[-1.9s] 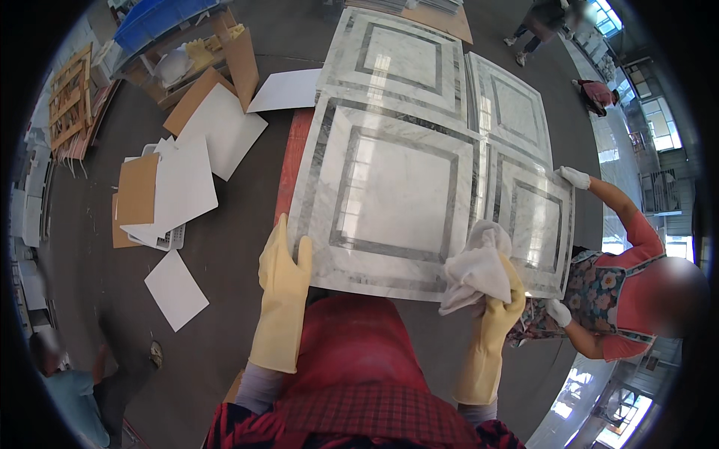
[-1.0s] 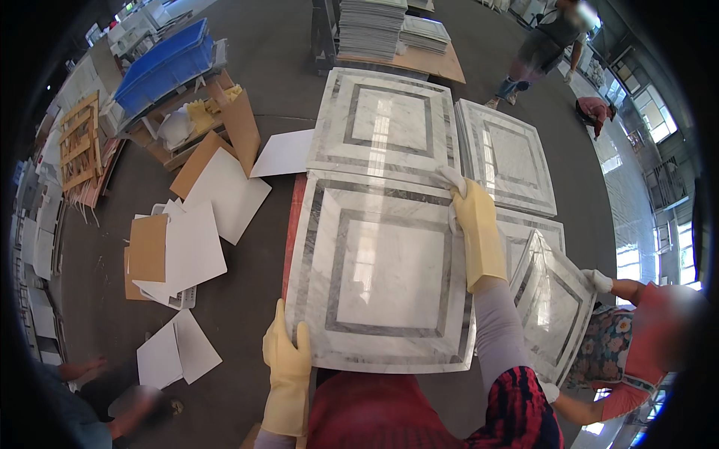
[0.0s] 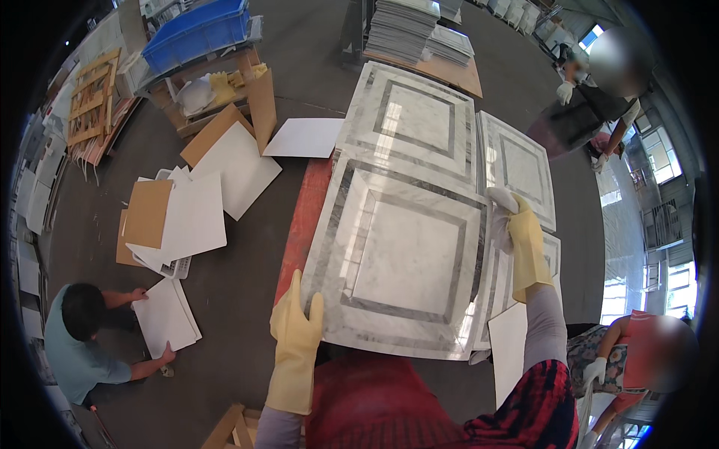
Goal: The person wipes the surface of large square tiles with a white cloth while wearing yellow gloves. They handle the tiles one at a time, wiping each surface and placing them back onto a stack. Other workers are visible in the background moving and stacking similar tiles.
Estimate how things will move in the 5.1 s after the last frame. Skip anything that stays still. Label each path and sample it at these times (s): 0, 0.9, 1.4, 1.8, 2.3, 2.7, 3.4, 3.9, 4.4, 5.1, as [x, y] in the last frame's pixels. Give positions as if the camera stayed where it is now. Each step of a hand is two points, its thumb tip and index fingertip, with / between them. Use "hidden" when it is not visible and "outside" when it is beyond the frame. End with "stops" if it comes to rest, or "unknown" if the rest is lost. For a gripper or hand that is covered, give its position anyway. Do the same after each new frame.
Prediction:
white cloth: [501, 213] [442, 315] [360, 322] [318, 263] [424, 170] [381, 255] [504, 333] [478, 306] [479, 224] [474, 318]
left hand: [318, 298]/[295, 273] [308, 291]/[287, 270] [291, 281]/[288, 264] [263, 284]/[257, 265] [311, 295]/[292, 269] [308, 289]/[291, 263] [316, 295]/[318, 281] [451, 316]/[453, 293] [443, 316]/[446, 287] [446, 305]/[450, 281]
right hand: [508, 206]/[503, 190] [454, 342]/[454, 313] [332, 332]/[324, 306] [312, 265]/[297, 245] [430, 184]/[428, 161] [386, 276]/[374, 244] [507, 335]/[512, 324] [459, 328]/[468, 304] [473, 235]/[474, 215] [475, 337]/[475, 315]

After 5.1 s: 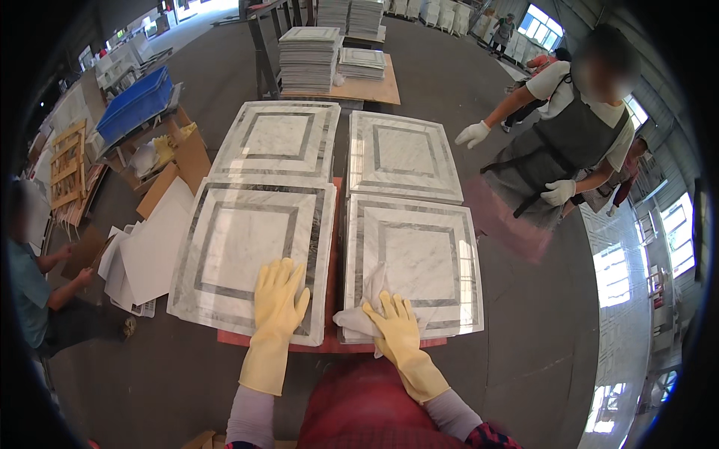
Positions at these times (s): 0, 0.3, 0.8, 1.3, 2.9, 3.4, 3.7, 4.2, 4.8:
white cloth: [371, 312] [449, 298] [455, 228] [450, 222] [466, 300] [460, 256] [447, 223] [398, 221] [339, 276]
left hand: [304, 293]/[299, 268] [315, 299]/[313, 280] [418, 200]/[406, 193] [343, 314]/[321, 303] [348, 326]/[332, 309] [370, 310]/[347, 290] [362, 308]/[341, 291] [367, 311]/[346, 293] [366, 307]/[339, 295]
right hand: [380, 333]/[369, 308] [444, 320]/[448, 294] [454, 245]/[457, 223] [453, 246]/[448, 223] [467, 322]/[464, 295] [466, 274]/[459, 250] [456, 232]/[447, 212] [407, 232]/[390, 214] [355, 288]/[338, 284]

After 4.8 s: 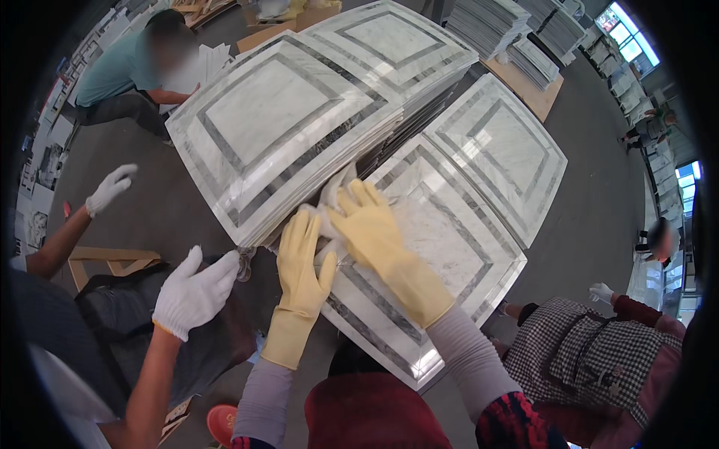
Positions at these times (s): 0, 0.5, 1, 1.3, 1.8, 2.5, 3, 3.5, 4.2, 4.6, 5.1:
white cloth: [340, 202] [440, 215] [380, 309] [428, 338] [514, 244] [474, 243] [394, 156] [329, 222] [422, 306] [396, 171] [476, 226]
left hand: [333, 254]/[316, 217] [290, 344]/[283, 323] [315, 313]/[298, 291] [325, 309]/[302, 291] [338, 291]/[305, 279] [352, 297]/[314, 286] [361, 300]/[322, 288] [362, 298]/[326, 286] [350, 331]/[326, 315] [361, 311]/[325, 302] [358, 310]/[322, 300]
right hand: [344, 227]/[332, 209] [456, 236]/[442, 205] [369, 347]/[357, 330] [426, 363]/[410, 351] [522, 242]/[519, 218] [477, 258]/[477, 223] [408, 146]/[395, 122] [354, 233]/[322, 208] [435, 325]/[411, 306] [400, 185]/[384, 159] [487, 239]/[481, 207]

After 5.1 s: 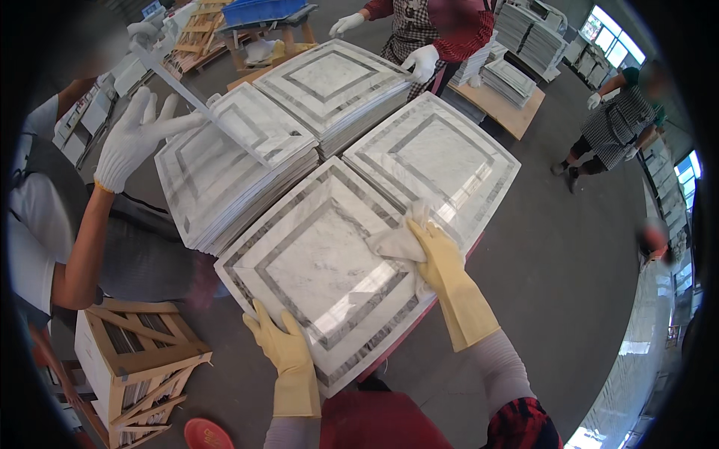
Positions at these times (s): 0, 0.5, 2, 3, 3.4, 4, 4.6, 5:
white cloth: [407, 240] [459, 341] [494, 235] [495, 158] [421, 209] [496, 171] [445, 125] [418, 123]
left hand: [284, 314]/[255, 302] [277, 334]/[258, 319] [386, 326]/[383, 312] [390, 272]/[373, 251] [389, 271]/[369, 249] [397, 265]/[377, 245] [455, 225]/[436, 208] [457, 223]/[438, 205]
right hand: [422, 253]/[410, 220] [470, 334]/[470, 315] [503, 243]/[505, 216] [485, 170]/[483, 147] [423, 243]/[411, 223] [498, 186]/[492, 163] [444, 138]/[430, 116] [415, 135]/[396, 119]

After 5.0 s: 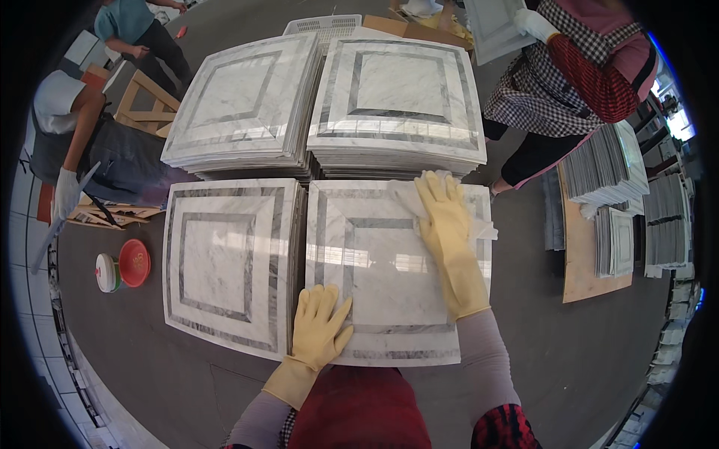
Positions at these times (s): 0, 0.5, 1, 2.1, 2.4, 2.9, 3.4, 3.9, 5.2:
white cloth: [438, 204] [351, 277] [316, 190] [469, 284] [466, 226] [469, 208] [328, 202] [387, 258] [328, 140]
left hand: [350, 329]/[348, 301] [321, 345]/[320, 324] [312, 383]/[306, 366] [389, 326]/[386, 305] [409, 297]/[394, 275] [404, 305]/[388, 282] [413, 303]/[393, 281] [402, 301]/[391, 288] [420, 254]/[389, 253]
right hand: [423, 214]/[417, 181] [350, 321]/[328, 293] [322, 215]/[305, 192] [468, 295]/[480, 268] [478, 236]/[473, 206] [476, 210]/[458, 178] [336, 204]/[313, 175] [409, 260]/[377, 251] [328, 155]/[307, 160]

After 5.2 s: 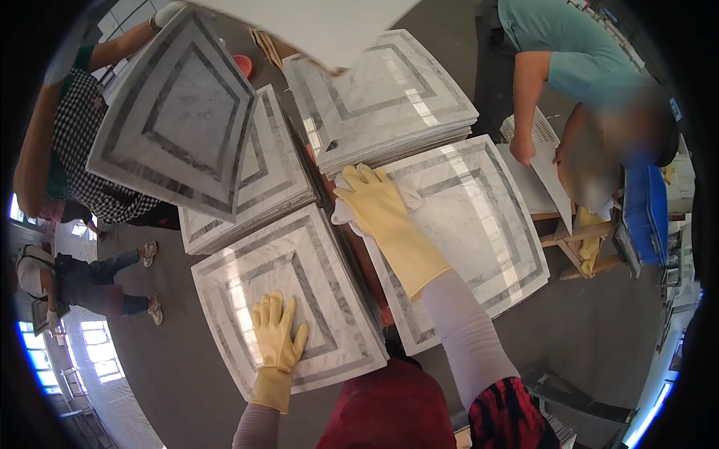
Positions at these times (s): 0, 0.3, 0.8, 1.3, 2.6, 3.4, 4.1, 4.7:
white cloth: [368, 196] [413, 304] [386, 223] [467, 165] [445, 223] [410, 294] [459, 147] [519, 233]
left hand: [304, 326]/[291, 300] [300, 321]/[289, 297] [402, 310]/[380, 288] [402, 307]/[376, 287] [403, 305]/[380, 284] [372, 323]/[353, 307] [385, 312]/[369, 301] [392, 305]/[379, 294]
right hand: [353, 205]/[339, 189] [414, 324]/[390, 295] [383, 253]/[361, 222] [453, 155]/[454, 135] [446, 239]/[432, 206] [385, 317]/[365, 302] [460, 141]/[455, 129] [511, 242]/[514, 217]

